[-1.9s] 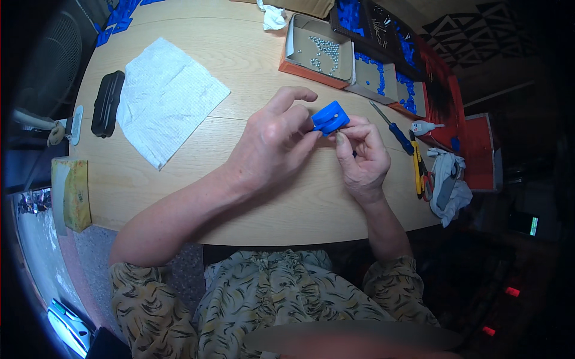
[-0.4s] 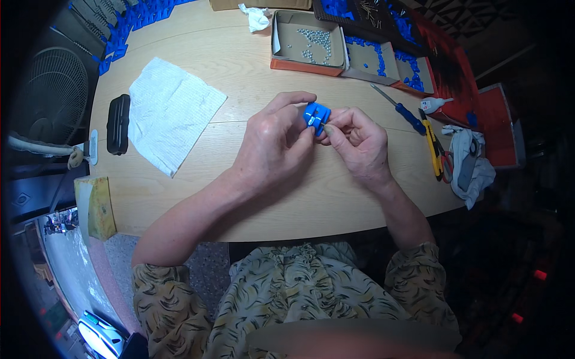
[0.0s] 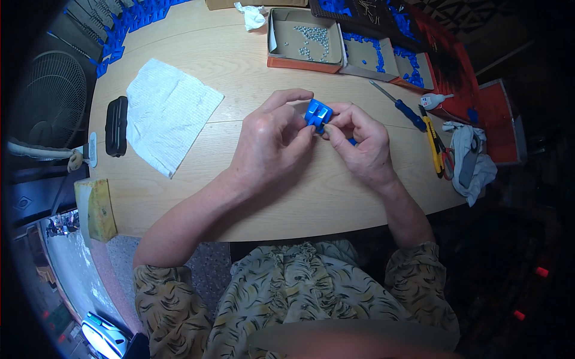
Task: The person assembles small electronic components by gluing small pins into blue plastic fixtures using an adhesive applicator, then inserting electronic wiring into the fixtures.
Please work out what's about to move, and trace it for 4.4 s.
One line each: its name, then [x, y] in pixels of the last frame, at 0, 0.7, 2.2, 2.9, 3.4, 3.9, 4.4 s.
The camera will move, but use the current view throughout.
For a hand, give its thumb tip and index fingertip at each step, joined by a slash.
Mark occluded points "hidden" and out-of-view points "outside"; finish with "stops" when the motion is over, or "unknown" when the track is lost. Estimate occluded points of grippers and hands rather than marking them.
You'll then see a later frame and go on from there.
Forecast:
blue plastic fixture: [318, 115] [318, 117] [316, 104] [320, 106] [319, 104] [322, 101] [329, 94]
thin metal screw: [323, 125] [322, 130] [328, 117] [331, 118] [332, 116] [335, 113] [339, 105]
left hand: [306, 130]/[299, 131] [311, 129]/[303, 128] [310, 121]/[304, 124] [315, 124]/[308, 126] [316, 123]/[309, 125] [320, 123]/[312, 122] [326, 113]/[317, 116]
right hand: [330, 128]/[332, 125] [328, 133]/[328, 131] [336, 123]/[330, 113] [339, 124]/[335, 114] [341, 118]/[336, 110] [346, 117]/[338, 110] [347, 112]/[345, 104]

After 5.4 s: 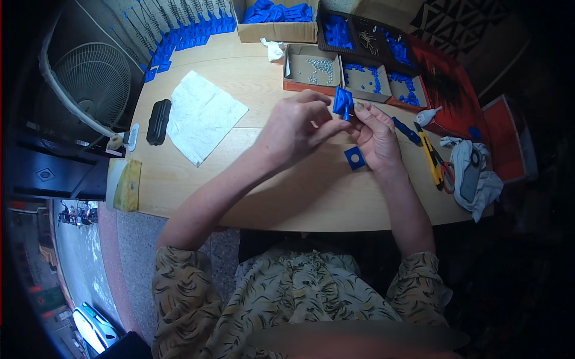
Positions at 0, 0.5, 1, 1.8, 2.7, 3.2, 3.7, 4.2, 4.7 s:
blue plastic fixture: [343, 102] [347, 99] [349, 97] [341, 100] [345, 99] [315, 114] [281, 104] [278, 104] [285, 105]
blue-handled screwdriver: [398, 125] [398, 125] [398, 125] [398, 125] [398, 125] [398, 125] [398, 125] [394, 121] [365, 170]
blue square plate with round hole: [355, 158] [355, 158] [355, 158] [355, 158] [355, 158] [355, 158] [355, 158] [355, 158] [340, 167]
left hand: [339, 124]/[328, 119] [309, 70]/[307, 65] [311, 68]/[305, 63] [332, 96]/[330, 92] [336, 106]/[338, 93] [301, 111]/[304, 107] [267, 103]/[272, 101] [263, 101]/[270, 100] [271, 101]/[278, 101]
right hand: [362, 106]/[357, 106] [363, 105]/[361, 106] [365, 103]/[363, 103] [356, 104]/[353, 106] [358, 104]/[355, 105] [330, 117]/[327, 117] [293, 309]/[294, 300] [400, 137]/[402, 116] [392, 133]/[389, 118]

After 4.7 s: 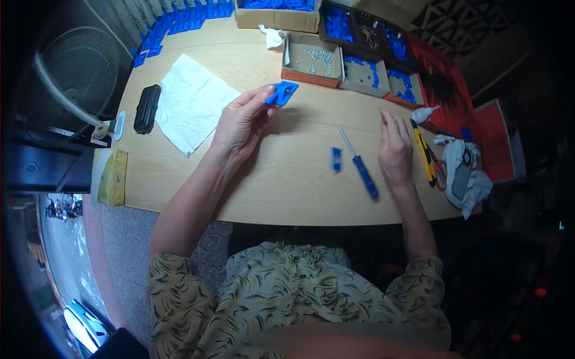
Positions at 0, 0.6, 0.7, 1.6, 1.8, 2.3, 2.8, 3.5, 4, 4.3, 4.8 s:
blue plastic fixture: [282, 93] [279, 83] [274, 85] [272, 82] [276, 84] [283, 94] [285, 93] [285, 93] [269, 84] [263, 81] [263, 83]
blue-handled screwdriver: [358, 162] [329, 212] [327, 222] [350, 133] [353, 134] [344, 127] [337, 127] [337, 126] [326, 100] [321, 96] [318, 98]
blue square plate with round hole: [336, 160] [317, 111] stops
left hand: [268, 89]/[275, 89] [264, 77]/[274, 78] [261, 76]/[269, 74] [258, 78]/[262, 76] [262, 80]/[268, 78] [270, 88]/[276, 88] [273, 86]/[279, 88] [272, 87]/[279, 88] [257, 80]/[261, 79] [250, 79]/[254, 77] [251, 81]/[254, 78]
right hand: [389, 127]/[386, 113] [319, 216]/[302, 182] [323, 202]/[300, 172] [346, 131]/[348, 97] [357, 164]/[364, 139] [354, 146]/[356, 132] [348, 145]/[349, 132] [347, 144]/[350, 130] [349, 117]/[349, 91] [341, 112]/[346, 96] [339, 109]/[345, 96]

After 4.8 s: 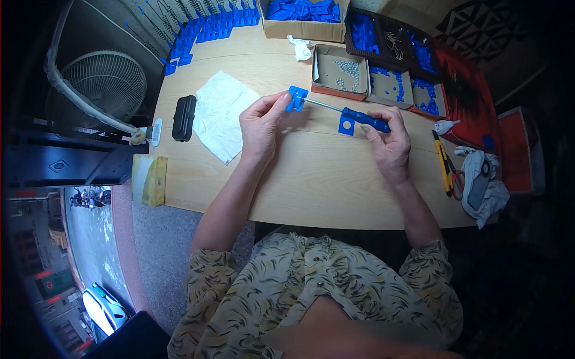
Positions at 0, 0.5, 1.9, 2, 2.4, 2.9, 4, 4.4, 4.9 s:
blue-handled screwdriver: [348, 113] [349, 115] [354, 124] stops

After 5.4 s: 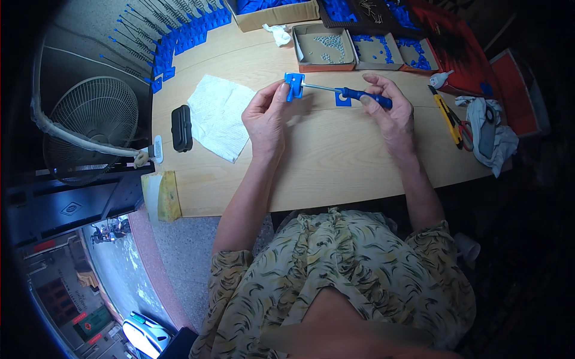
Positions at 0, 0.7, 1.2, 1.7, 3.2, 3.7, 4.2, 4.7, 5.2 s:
blue plastic fixture: [294, 85] [295, 86] [297, 87] [294, 84] [315, 92] [328, 101] [330, 100] [329, 98] [334, 93]
blue-handled screwdriver: [348, 92] [348, 92] [349, 94] [385, 86] [416, 99] stops
left hand: [284, 87]/[285, 81] [284, 88]/[284, 81] [286, 88]/[287, 82] [287, 89]/[280, 76] [311, 100]/[306, 86] [325, 109]/[323, 92] [329, 110]/[325, 91] [329, 108]/[324, 90] [323, 103]/[322, 85]
right hand: [365, 96]/[367, 78] [362, 96]/[363, 90] [364, 98]/[364, 92] [397, 92]/[397, 85] [421, 104]/[426, 94] [336, 120]/[332, 99] [338, 99]/[337, 90] [337, 94]/[333, 86] [347, 84]/[332, 82]

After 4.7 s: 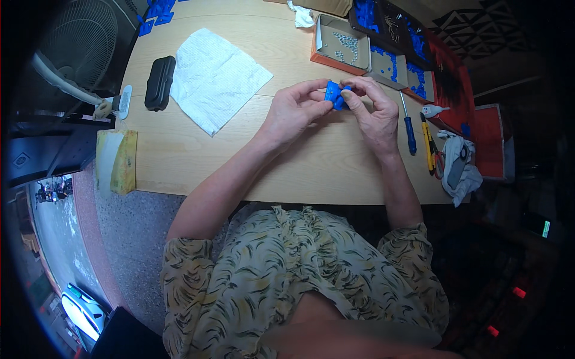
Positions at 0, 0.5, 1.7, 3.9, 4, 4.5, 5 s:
blue plastic fixture: [334, 95] [342, 92] [330, 69] [321, 68] stops
left hand: [331, 105]/[328, 85] [333, 99]/[331, 80] [304, 74]/[309, 70] [315, 62]/[310, 67] stops
right hand: [346, 94]/[344, 85] [358, 88]/[342, 81] [341, 68]/[336, 69] [327, 66]/[328, 79] stops

